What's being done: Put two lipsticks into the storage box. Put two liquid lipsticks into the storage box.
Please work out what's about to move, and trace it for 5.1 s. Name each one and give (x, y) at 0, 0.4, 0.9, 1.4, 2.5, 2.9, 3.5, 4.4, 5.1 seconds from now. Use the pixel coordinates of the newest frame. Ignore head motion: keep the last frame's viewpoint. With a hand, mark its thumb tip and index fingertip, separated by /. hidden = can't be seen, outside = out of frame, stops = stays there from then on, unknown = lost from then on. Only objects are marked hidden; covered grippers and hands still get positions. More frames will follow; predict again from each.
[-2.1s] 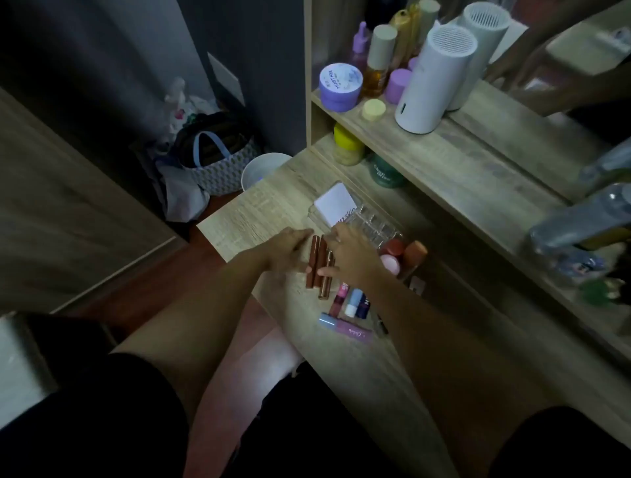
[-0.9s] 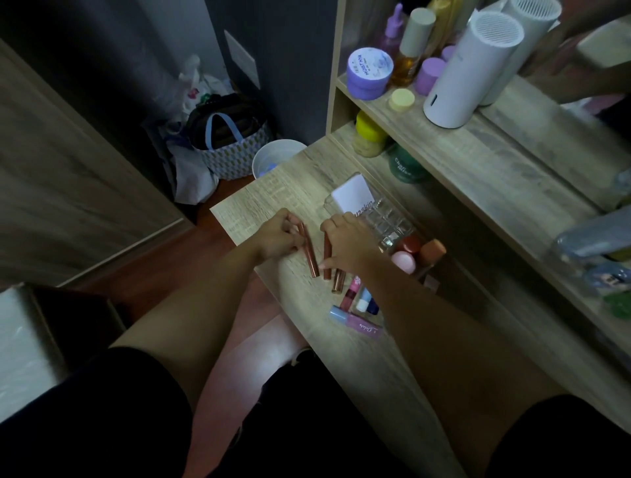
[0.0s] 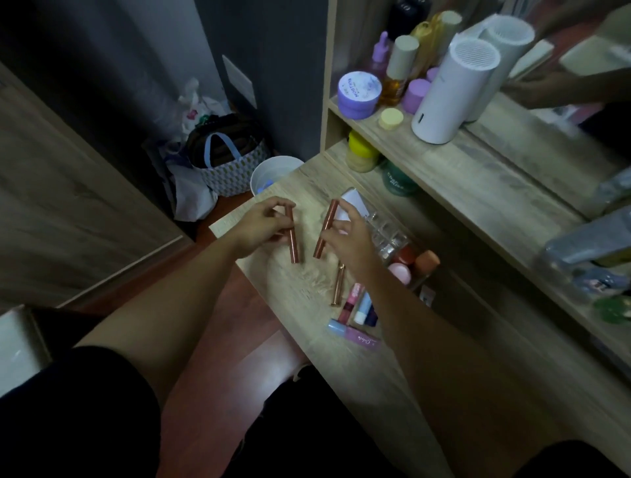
slim copper lipstick: (293, 235) (362, 198) (378, 210) hidden (380, 212) stops
slim copper lipstick: (325, 229) (397, 206) (392, 219) hidden (390, 225) stops
gold liquid lipstick with silver cap: (338, 283) (338, 283) (338, 283) (338, 283) (338, 283) (327, 286) (327, 257) (362, 215) (367, 221)
purple liquid lipstick with blue cap: (353, 334) (353, 334) (353, 334) (353, 334) (353, 334) (351, 333) (373, 288) (411, 232) (401, 236)
left hand: (294, 219)/(299, 204) (357, 182)/(361, 175) (377, 201)/(383, 189) (378, 210)/(386, 199) (336, 265)/(345, 258) (334, 287)/(334, 281) (332, 260)/(331, 222) (362, 211)/(361, 204) (368, 222)/(373, 208)
right hand: (326, 232)/(340, 201) (406, 197)/(413, 183) (394, 218)/(399, 206) (383, 222)/(388, 213) (364, 318)/(363, 308) (351, 335)/(351, 323) (365, 300)/(373, 286) (407, 232)/(417, 228) (398, 238)/(407, 228)

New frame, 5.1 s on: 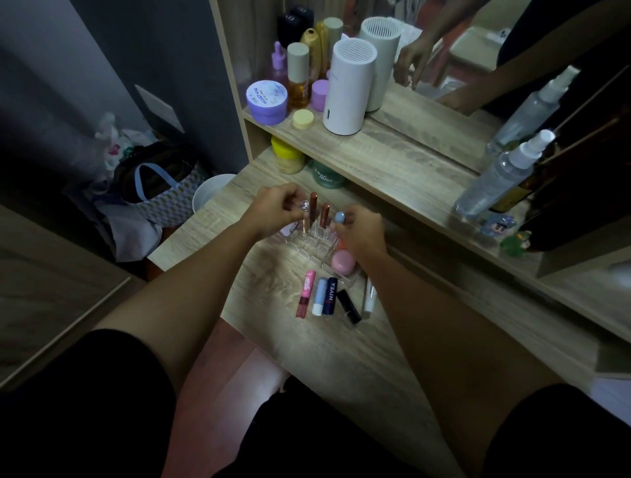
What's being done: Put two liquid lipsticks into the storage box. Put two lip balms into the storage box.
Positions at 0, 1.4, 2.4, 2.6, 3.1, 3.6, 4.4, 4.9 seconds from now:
pink liquid lipstick: (305, 294) (308, 281) (312, 232) (314, 229) (314, 229) (316, 235) (318, 222) (318, 222)
pale pink squeeze tube: (369, 297) (376, 277) (336, 238) (335, 239) (331, 239) (328, 241) (330, 235) (330, 235)
left hand: (304, 216)/(305, 202) (307, 298)/(302, 302) (301, 235)/(304, 227) (303, 233)/(306, 223) (307, 227)/(311, 219) (318, 222)/(320, 218) (306, 265)/(306, 255) (320, 311)/(325, 271)
right hand: (336, 225)/(342, 214) (368, 283)/(377, 278) (336, 238)/(339, 236) (339, 242)/(339, 241) (340, 240)/(338, 241) (340, 239)/(338, 240) (341, 278)/(344, 270) (333, 298)/(337, 273)

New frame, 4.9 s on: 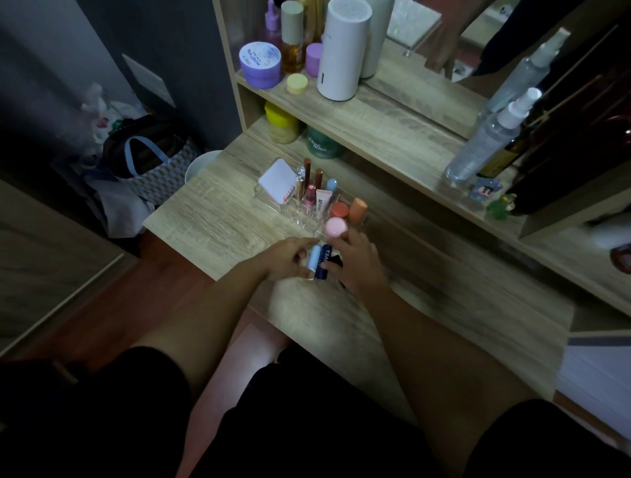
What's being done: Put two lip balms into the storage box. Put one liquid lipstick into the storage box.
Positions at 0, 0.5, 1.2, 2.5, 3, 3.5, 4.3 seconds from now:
light blue lip balm: (314, 261) (303, 262) (291, 246) (287, 197) (289, 200) stops
navy Nivea lip balm: (323, 261) (317, 267) (315, 258) (303, 206) stops
black lipstick: hidden hidden hidden hidden hidden (334, 262) (316, 213)
left hand: (312, 276)/(317, 240) (305, 270)/(309, 241) (290, 237)/(290, 228) (282, 199)/(284, 190) (285, 201)/(289, 190) (277, 232)/(258, 209) (277, 240)/(258, 217)
right hand: (324, 264)/(329, 241) (316, 267)/(323, 249) (316, 256)/(318, 241) (303, 210)/(305, 199) (303, 215)/(307, 201) (326, 265)/(345, 251) (321, 215)/(329, 203)

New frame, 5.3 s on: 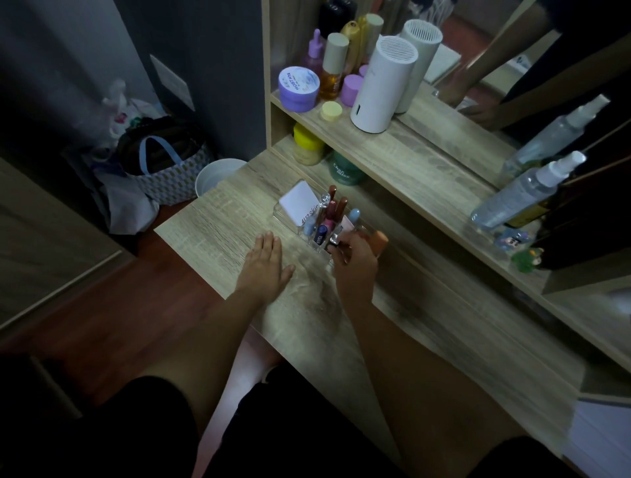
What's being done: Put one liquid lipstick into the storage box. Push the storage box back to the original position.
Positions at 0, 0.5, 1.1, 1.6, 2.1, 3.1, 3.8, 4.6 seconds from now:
slim copper lipstick: (331, 195) (331, 195) (331, 195) (331, 195) (331, 195) (328, 198) (336, 204) (444, 286)
slim copper lipstick: (340, 209) (340, 209) (340, 209) (340, 209) (340, 209) (339, 210) (345, 209) (454, 294)
gold liquid lipstick with silver cap: (322, 208) (322, 208) (322, 208) (322, 208) (322, 208) (321, 210) (328, 216) (436, 302)
purple liquid lipstick with blue cap: (353, 218) (353, 218) hidden hidden hidden (350, 219) (360, 224) (471, 315)
pink liquid lipstick: (330, 217) (330, 217) (330, 217) (330, 217) (330, 217) (331, 223) (341, 227) (453, 318)
pale pink squeeze tube: (344, 227) (344, 227) hidden hidden hidden (341, 230) (349, 236) (456, 324)
light blue lip balm: (309, 228) (309, 228) (309, 228) (309, 228) (309, 228) (309, 226) (317, 235) (420, 321)
navy Nivea lip balm: (320, 235) (320, 235) (320, 235) (320, 235) (320, 235) (319, 234) (328, 241) (432, 331)
black lipstick: (335, 241) (334, 241) (332, 242) (332, 242) (332, 242) (332, 244) (343, 251) (452, 346)
clear acrylic storage box: (328, 229) (328, 229) (328, 229) (328, 229) (328, 229) (330, 231) (337, 238) (441, 323)
left hand: (291, 264)/(274, 236) (291, 263)/(274, 236) (292, 263)/(274, 236) (291, 263)/(274, 236) (292, 264)/(274, 234) (289, 222)/(289, 194) (300, 225)/(301, 202) (408, 313)/(407, 282)
right hand: (331, 251)/(336, 242) (329, 249)/(337, 243) (346, 219)/(347, 211) (344, 212)/(340, 214) (349, 222)/(342, 216) (328, 270)/(376, 254) (339, 273)/(386, 253) (443, 364)/(469, 348)

